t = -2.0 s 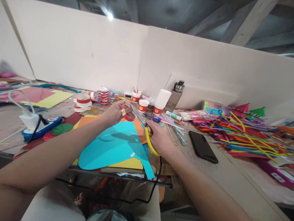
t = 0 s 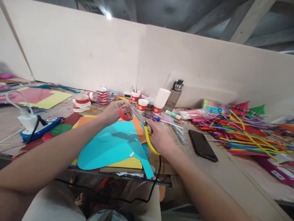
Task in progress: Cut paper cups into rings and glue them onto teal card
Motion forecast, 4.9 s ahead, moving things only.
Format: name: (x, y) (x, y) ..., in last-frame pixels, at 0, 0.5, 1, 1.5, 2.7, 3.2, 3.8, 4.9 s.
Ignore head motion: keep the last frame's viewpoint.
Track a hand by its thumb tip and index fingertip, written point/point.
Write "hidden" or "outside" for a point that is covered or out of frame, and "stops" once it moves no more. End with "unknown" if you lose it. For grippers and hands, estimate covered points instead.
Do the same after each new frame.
yellow-handled scissors: (145, 125) (144, 124) (144, 125) (151, 118) (153, 116) (150, 117) (144, 121) (143, 123)
red paper cup ring: (126, 113) (126, 114) (124, 115) (131, 120) (142, 122) (141, 123) (127, 108) (127, 109)
left hand: (135, 108)/(130, 110) (135, 109)/(131, 111) (135, 110)/(131, 115) (139, 117)/(135, 121) (139, 113)/(135, 119) (148, 123)/(141, 125) (134, 104)/(130, 106) (135, 106)/(130, 108)
right hand: (150, 130)/(145, 122) (149, 130)/(144, 121) (148, 129)/(144, 122) (144, 120)/(145, 120) (145, 121)/(148, 119) (141, 122)/(145, 120) (141, 126)/(141, 121) (143, 129)/(140, 121)

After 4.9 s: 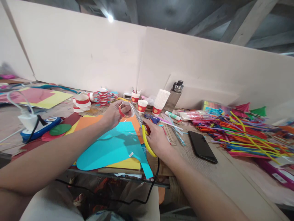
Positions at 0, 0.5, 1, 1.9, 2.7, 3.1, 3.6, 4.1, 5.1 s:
left hand: (134, 107)/(129, 109) (132, 104)/(129, 107) (135, 108)/(129, 114) (134, 111)/(128, 112) (135, 112)/(130, 113) (133, 113)/(129, 114) (133, 110)/(128, 112) (134, 113)/(131, 115) (135, 114)/(131, 114)
right hand: (142, 129)/(139, 121) (143, 130)/(138, 122) (144, 130)/(140, 123) (147, 130)/(142, 120) (146, 131)/(142, 120) (148, 132)/(142, 120) (147, 131)/(141, 121) (144, 130)/(141, 120) (147, 131)/(142, 121)

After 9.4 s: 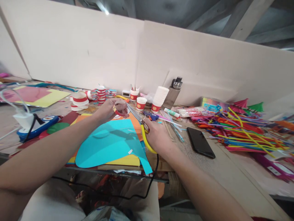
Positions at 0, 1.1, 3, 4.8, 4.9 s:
yellow-handled scissors: (142, 122) (142, 122) (150, 115) hidden (150, 115)
red paper cup ring: (120, 109) (122, 109) (141, 119) (126, 112) (125, 113)
left hand: (129, 106)/(126, 112) (130, 106)/(127, 109) (139, 117)/(133, 116) (131, 108)/(131, 108) (131, 108)/(131, 108)
right hand: (148, 128)/(142, 123) (148, 128)/(143, 123) (140, 119)/(146, 116) unknown

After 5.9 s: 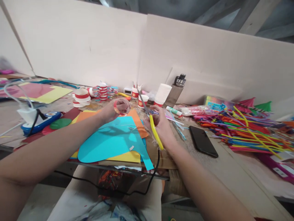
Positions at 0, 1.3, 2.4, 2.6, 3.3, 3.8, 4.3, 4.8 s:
yellow-handled scissors: hidden (112, 87) (117, 91) (117, 92) (122, 97) (117, 94) (118, 95) (121, 97)
red paper cup ring: (121, 107) (98, 86) (106, 90) (107, 91) (113, 96) (107, 90) (109, 92) (112, 93)
left hand: (130, 106)/(128, 108) (111, 79)/(110, 85) (113, 85)/(113, 88) (115, 86)/(114, 89) (119, 92)/(118, 94) (115, 91)/(112, 90) (116, 91)/(114, 91) (120, 94)/(117, 93)

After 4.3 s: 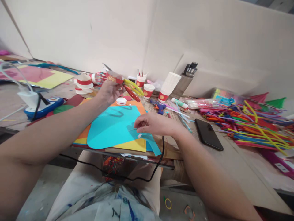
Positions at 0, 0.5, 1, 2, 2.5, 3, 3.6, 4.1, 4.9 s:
yellow-handled scissors: (124, 82) (127, 84) (125, 83) (126, 83) (138, 102) (143, 102) (157, 94) (153, 96) (159, 96)
red paper cup ring: (115, 78) (118, 79) (116, 78) (117, 78) (127, 97) (132, 99) (137, 97) (144, 106) (148, 104)
left hand: (122, 78)/(120, 78) (126, 81)/(123, 79) (123, 80)/(122, 77) (123, 80)/(123, 78) (138, 96)/(136, 99) (143, 95)/(140, 98) (141, 91)/(138, 90) (147, 104)/(143, 105) (147, 107)/(141, 106)
right hand: (139, 131)/(136, 131) (139, 131)/(137, 134) (135, 128)/(131, 125) (149, 92)/(148, 95) (136, 104)/(136, 103) (136, 114)/(140, 95) (143, 97)/(147, 100) (139, 106)/(146, 98) (147, 103)/(153, 98)

